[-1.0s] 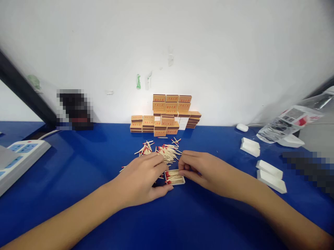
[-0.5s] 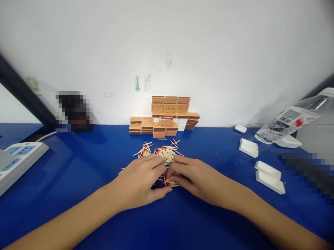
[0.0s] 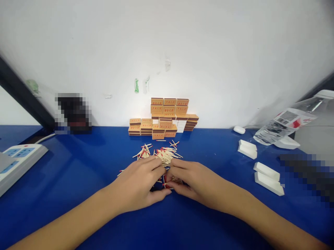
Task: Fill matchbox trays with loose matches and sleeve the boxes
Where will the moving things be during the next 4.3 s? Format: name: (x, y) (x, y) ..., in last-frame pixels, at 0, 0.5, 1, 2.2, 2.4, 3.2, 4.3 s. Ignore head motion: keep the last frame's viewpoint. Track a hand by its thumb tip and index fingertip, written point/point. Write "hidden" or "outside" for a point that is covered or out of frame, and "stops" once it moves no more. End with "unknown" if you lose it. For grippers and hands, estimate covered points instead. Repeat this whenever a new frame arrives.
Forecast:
small bunch of red-tipped matches: (174, 144) (174, 144) (174, 144) (174, 142) (172, 144) (174, 144) (188, 140)
right hand: (168, 185)/(171, 187) (174, 185)/(179, 189) (172, 179)/(172, 183) (175, 139)/(179, 144) (172, 143)/(178, 145) (179, 143)/(178, 146) (190, 141)/(188, 142)

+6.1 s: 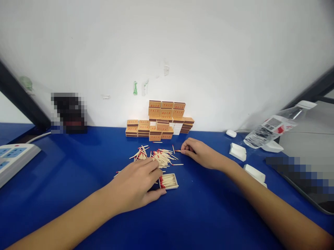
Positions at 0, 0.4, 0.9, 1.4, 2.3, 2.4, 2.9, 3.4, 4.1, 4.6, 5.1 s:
small bunch of red-tipped matches: (180, 151) (181, 151) (168, 177) (169, 178) hidden hidden hidden hidden hidden hidden hidden
wooden match: (178, 165) (178, 165) hidden hidden hidden hidden (177, 165) (171, 176) hidden hidden hidden
wooden match: hidden hidden hidden hidden hidden hidden (175, 159) (177, 159) (180, 160) (170, 178) hidden
right hand: (181, 150)/(183, 152) (185, 150)/(186, 155) (172, 177)/(171, 182) (177, 183)/(180, 186) (168, 180)/(172, 184) (173, 168)/(176, 173) (181, 163)/(185, 166) (174, 176)/(173, 179) (186, 159)/(189, 161) (175, 181)/(176, 186) (170, 185)/(175, 185)

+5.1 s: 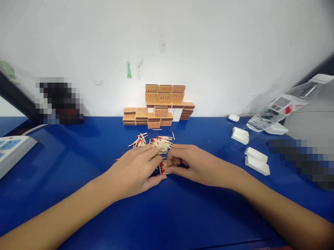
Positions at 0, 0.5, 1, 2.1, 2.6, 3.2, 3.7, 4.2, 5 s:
wooden match: (173, 135) (173, 136) (167, 133) (169, 137) (169, 134) (169, 137) (172, 148) (168, 161) hidden
right hand: (169, 170)/(173, 169) (174, 132)/(178, 136) (168, 133)/(170, 136) (174, 138)/(176, 139) (172, 135)/(176, 137) (171, 139)/(174, 141) (176, 147)/(180, 150) (170, 164)/(171, 161) (171, 162)/(172, 164)

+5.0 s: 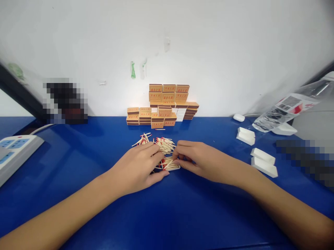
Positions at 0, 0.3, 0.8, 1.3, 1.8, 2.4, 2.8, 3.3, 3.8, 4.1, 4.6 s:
right hand: (175, 161)/(176, 164) (174, 161)/(178, 165) (172, 162)/(176, 164) (173, 162)/(175, 164) (175, 163)/(179, 167) (169, 162)/(166, 164) (172, 162)/(171, 164) (173, 161)/(173, 164) (175, 160)/(178, 162) (173, 160)/(174, 161) (173, 160)/(173, 164)

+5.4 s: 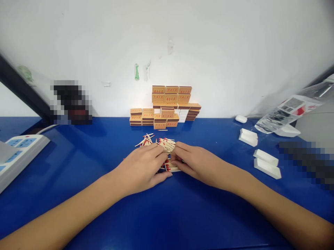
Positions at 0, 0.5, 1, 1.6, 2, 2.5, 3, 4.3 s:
white matchbox tray with matches: (174, 166) (174, 166) (174, 166) (174, 166) (174, 166) (174, 166) (174, 166) (184, 156)
orange matchbox sleeve: (195, 106) (195, 106) (195, 106) (195, 106) (195, 106) (195, 106) (194, 104) (170, 141)
left hand: (171, 172)/(164, 164) (172, 172)/(165, 164) (171, 173)/(165, 163) (171, 173)/(164, 163) (171, 172)/(164, 163) (171, 172)/(164, 164) (175, 173)/(171, 155) (160, 148)/(163, 138)
right hand: (173, 160)/(171, 162) (177, 161)/(179, 164) (177, 161)/(176, 163) (177, 163)/(177, 166) (178, 162)/(178, 162) (185, 142)/(186, 143) (192, 104)/(200, 107) (187, 165)/(183, 153)

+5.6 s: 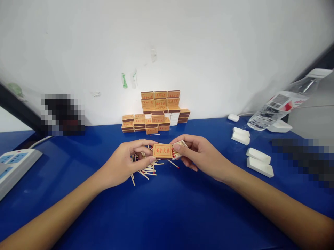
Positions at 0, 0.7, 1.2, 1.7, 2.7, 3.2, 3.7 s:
white matchbox tray with matches: (180, 149) (181, 150) (181, 150) (180, 149) (180, 149) (178, 149) (169, 154)
left hand: (157, 157)/(157, 153) (156, 157)/(157, 144) (157, 158)/(157, 145) (158, 156)/(157, 144) (159, 157)/(157, 145) (163, 158)/(164, 146) (165, 163)/(168, 147)

